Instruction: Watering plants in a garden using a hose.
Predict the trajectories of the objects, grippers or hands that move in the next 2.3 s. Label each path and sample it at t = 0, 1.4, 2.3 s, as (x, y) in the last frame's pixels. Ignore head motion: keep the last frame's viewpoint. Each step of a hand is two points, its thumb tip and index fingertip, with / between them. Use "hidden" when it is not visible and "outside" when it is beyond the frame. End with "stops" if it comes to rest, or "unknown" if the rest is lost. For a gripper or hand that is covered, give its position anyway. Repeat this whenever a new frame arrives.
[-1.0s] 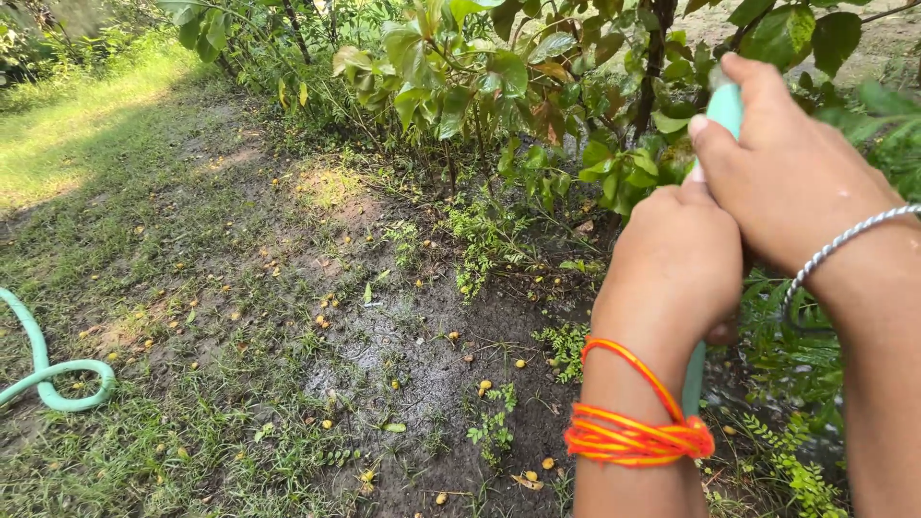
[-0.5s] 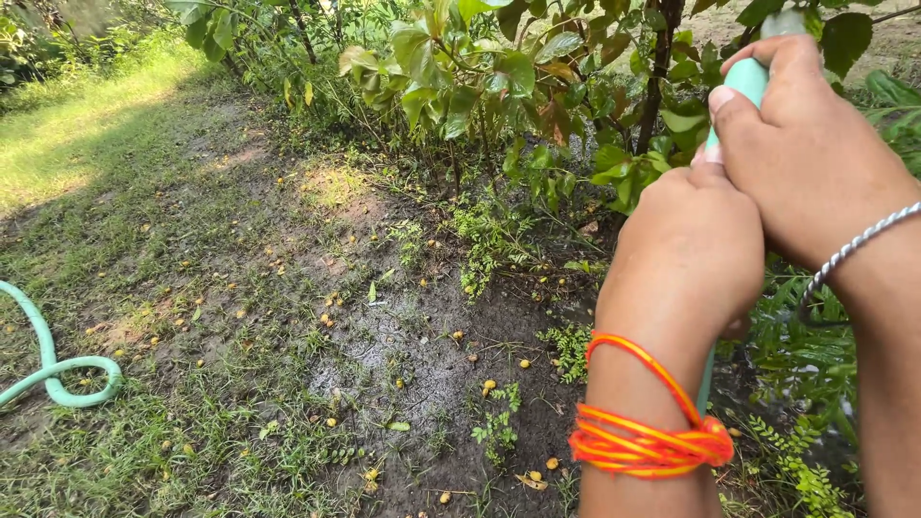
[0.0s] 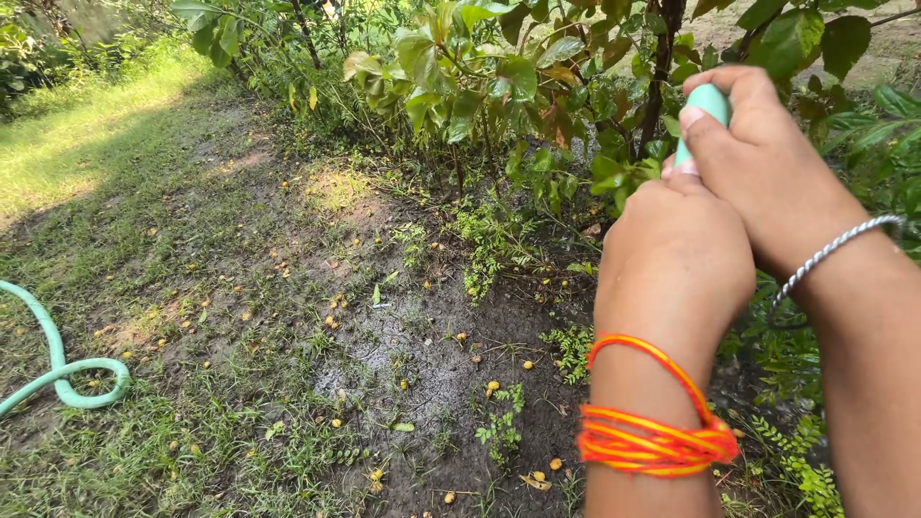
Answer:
mint green garden hose: (704, 112) (682, 120) (688, 119)
right hand: (686, 112)/(694, 88) (675, 125)/(752, 76) (673, 125)/(689, 102)

